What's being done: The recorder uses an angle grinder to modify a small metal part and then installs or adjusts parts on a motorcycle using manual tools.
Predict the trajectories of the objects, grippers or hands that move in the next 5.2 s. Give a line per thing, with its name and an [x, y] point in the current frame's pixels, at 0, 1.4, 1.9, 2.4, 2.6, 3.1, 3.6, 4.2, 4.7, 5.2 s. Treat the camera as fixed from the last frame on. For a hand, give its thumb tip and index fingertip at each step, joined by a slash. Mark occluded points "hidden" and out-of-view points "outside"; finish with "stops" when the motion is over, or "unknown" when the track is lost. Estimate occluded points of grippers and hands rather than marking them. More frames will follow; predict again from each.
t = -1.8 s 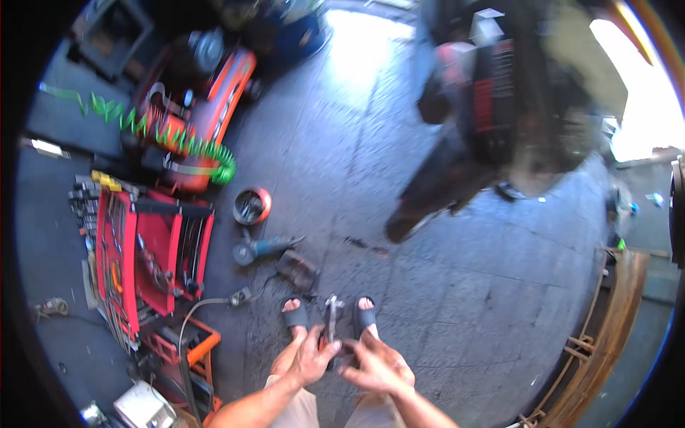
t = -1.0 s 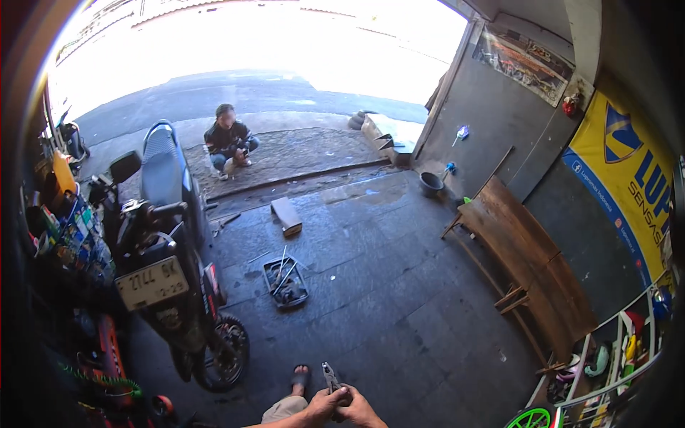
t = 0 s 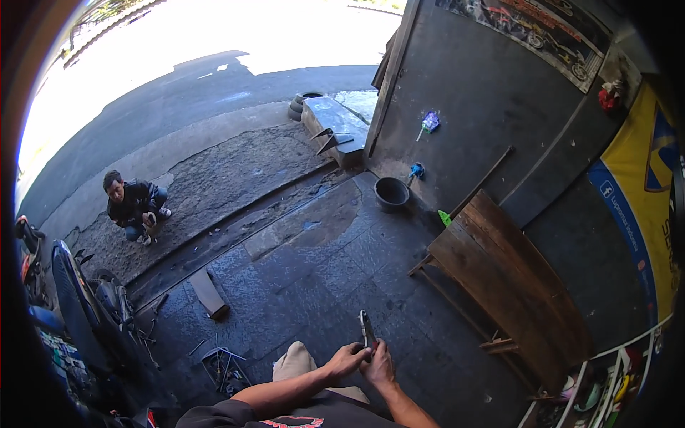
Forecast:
locking pliers: [367, 330] [392, 207] [391, 208] [369, 224] [371, 230] [376, 225] [374, 227] [374, 233] [377, 243] [381, 231]
small metal bolt: [362, 312] [390, 203] hidden hidden hidden hidden hidden hidden hidden hidden
black plastic bucket: [392, 194] [392, 194] [392, 194] [392, 194] [392, 194] [392, 210] [391, 207] [390, 193] stops
left hand: [370, 349]/[367, 350] [379, 226]/[383, 232] [384, 213]/[388, 220] [376, 225]/[379, 226] [378, 229]/[381, 231] [383, 225]/[386, 226] [382, 226]/[384, 227] [381, 232]/[384, 233] [385, 241]/[388, 243] [387, 227]/[391, 231]
right hand: [361, 356]/[378, 340] [391, 209]/[392, 213] [392, 209]/[395, 215] [385, 204]/[386, 208] [395, 203]/[396, 206] [406, 215]/[410, 220] [406, 215]/[408, 219] [392, 200]/[393, 201] [387, 205]/[390, 207] [401, 204]/[402, 205]

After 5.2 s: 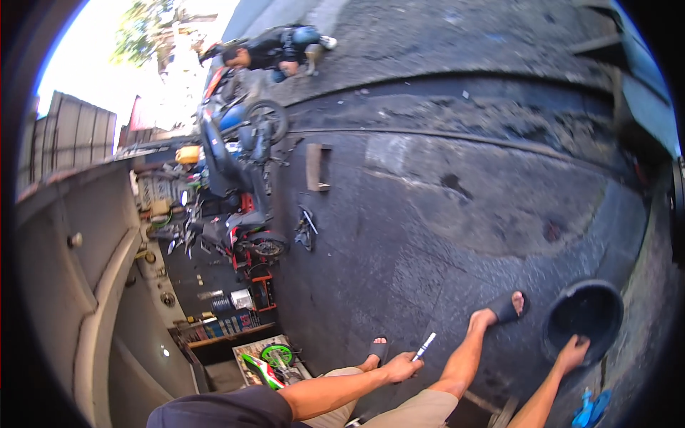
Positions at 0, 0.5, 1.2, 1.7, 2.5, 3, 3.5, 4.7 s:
locking pliers: [423, 349] [411, 331] [282, 233] [293, 270] [263, 214] [266, 209] [268, 203] [272, 191]
left hand: [424, 361]/[420, 367] [411, 345]/[409, 352] [282, 235]/[290, 242] [291, 269]/[298, 272] [261, 210]/[265, 209] [269, 207]/[269, 204] [265, 198]/[268, 195] [266, 185]/[273, 181]
right hand: [578, 335]/[582, 336] [613, 309]/[619, 312] [383, 157]/[403, 159] [288, 81]/[292, 77] [215, 149]/[218, 149] [204, 160]/[208, 162] [209, 164]/[211, 162] [223, 156]/[227, 153]

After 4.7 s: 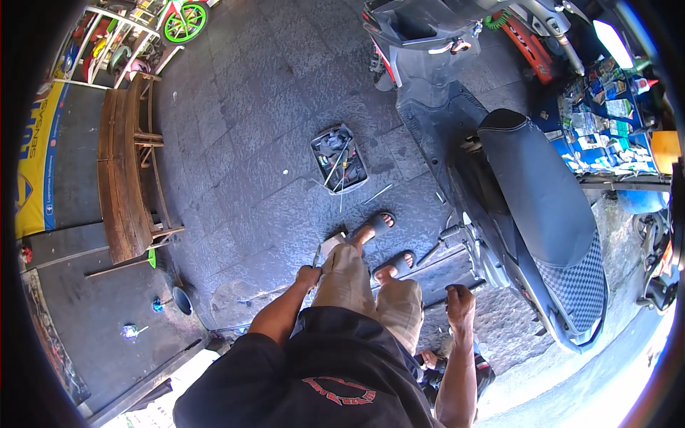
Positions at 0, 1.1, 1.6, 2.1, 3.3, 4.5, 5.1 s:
locking pliers: [317, 258] [337, 193] hidden hidden hidden hidden hidden
small metal bolt: hidden [350, 159] [259, 51] hidden hidden hidden hidden
left hand: [319, 270]/[315, 277] [337, 203]/[331, 197] [276, 246]/[276, 249] [229, 107]/[233, 109] outside outside outside
right hand: [452, 288]/[448, 289] [349, 163]/[349, 156] [256, 56]/[255, 51] [344, 66]/[352, 70] [387, 1]/[385, 5] outside outside

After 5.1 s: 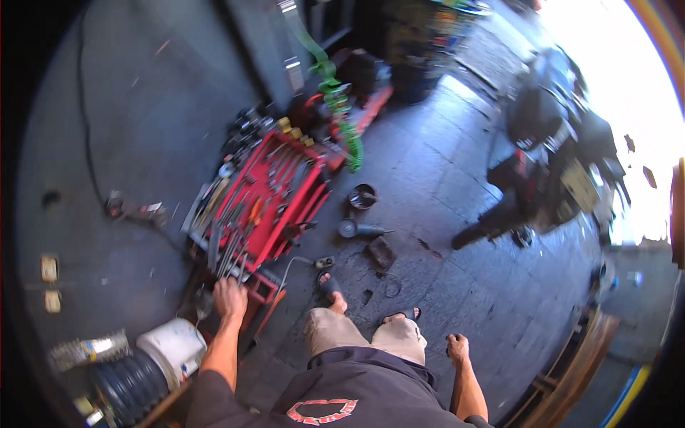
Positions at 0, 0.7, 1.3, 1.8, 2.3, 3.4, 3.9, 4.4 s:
T-handle socket wrench: [233, 267] [485, 272] [571, 216] [562, 188] [539, 176] [518, 185] [525, 168] [520, 169]
left hand: [241, 287]/[233, 284] [482, 271]/[471, 264] [571, 222]/[565, 220] [565, 197]/[559, 197] [542, 184]/[537, 186] [519, 194]/[520, 196] [520, 175]/[516, 175] [514, 196]/[514, 198]
right hand: [450, 334]/[446, 339] [495, 363]/[491, 362] [549, 343]/[546, 342] [607, 245]/[606, 247] [599, 169]/[597, 172] [551, 150]/[550, 152] [555, 155]/[555, 158] [546, 149]/[546, 151]

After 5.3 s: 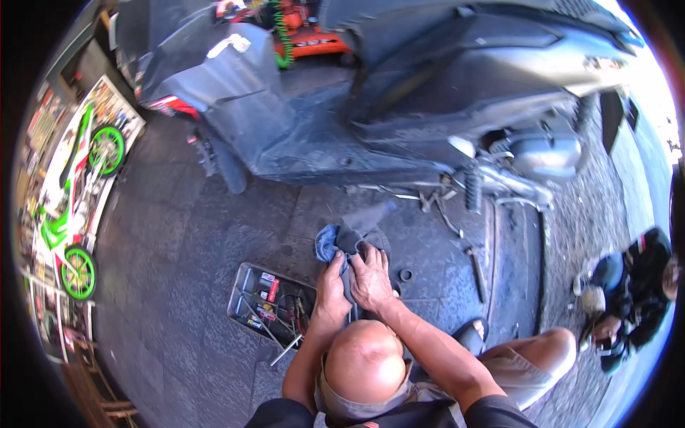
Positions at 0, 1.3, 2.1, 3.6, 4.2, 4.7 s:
small metal bolt: hidden hidden hidden [388, 283] [452, 298] [450, 297]
T-handle socket wrench: [414, 296] [414, 296] [414, 296] [414, 296] [414, 296] [398, 300]
blue-grey rag: [342, 240] [366, 266] [358, 269] [300, 257] [263, 275] [263, 275]
left hand: [332, 254]/[346, 246] [368, 262]/[368, 262] [356, 260]/[366, 274] [319, 260]/[301, 276] [409, 298]/[407, 289] [428, 300]/[427, 296]
right hand: [350, 270]/[351, 254] [373, 290]/[376, 297] [372, 295]/[374, 284] [395, 281]/[393, 286] [455, 297]/[454, 294] [452, 293]/[447, 294]

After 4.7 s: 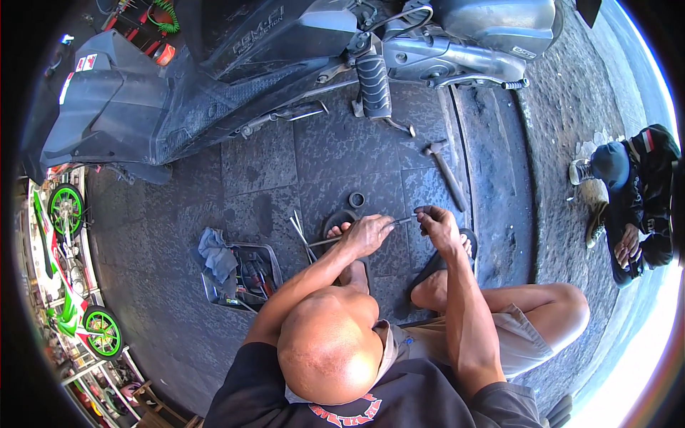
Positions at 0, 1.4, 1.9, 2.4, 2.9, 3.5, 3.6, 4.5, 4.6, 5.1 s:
small metal bolt: [418, 216] [401, 206] [397, 200] [393, 194] [389, 189] [384, 174] [384, 175] [389, 187] [389, 189] [370, 172]
T-handle socket wrench: [359, 232] [375, 240] [370, 239] [382, 240] [365, 238] stops
dark metal ring bushing: [356, 200] [356, 200] [356, 200] [358, 197] [381, 176] [380, 169] [379, 174] [378, 175] [380, 176] [385, 173]
left hand: [391, 226]/[391, 220] [394, 218]/[399, 214] [383, 246]/[378, 237] [384, 243]/[386, 239] [375, 165]/[384, 160] [382, 159]/[382, 153] [379, 161]/[380, 153] [368, 172]/[373, 158] [370, 173]/[375, 161] [375, 177]/[374, 168]
right hand: [419, 212]/[414, 213] [408, 214]/[408, 202] [391, 212]/[401, 215] [368, 210]/[369, 202] [387, 185]/[386, 183] [377, 184]/[378, 176] [376, 185]/[376, 176] [377, 189]/[380, 179] [379, 188]/[380, 175] [388, 177]/[388, 154]

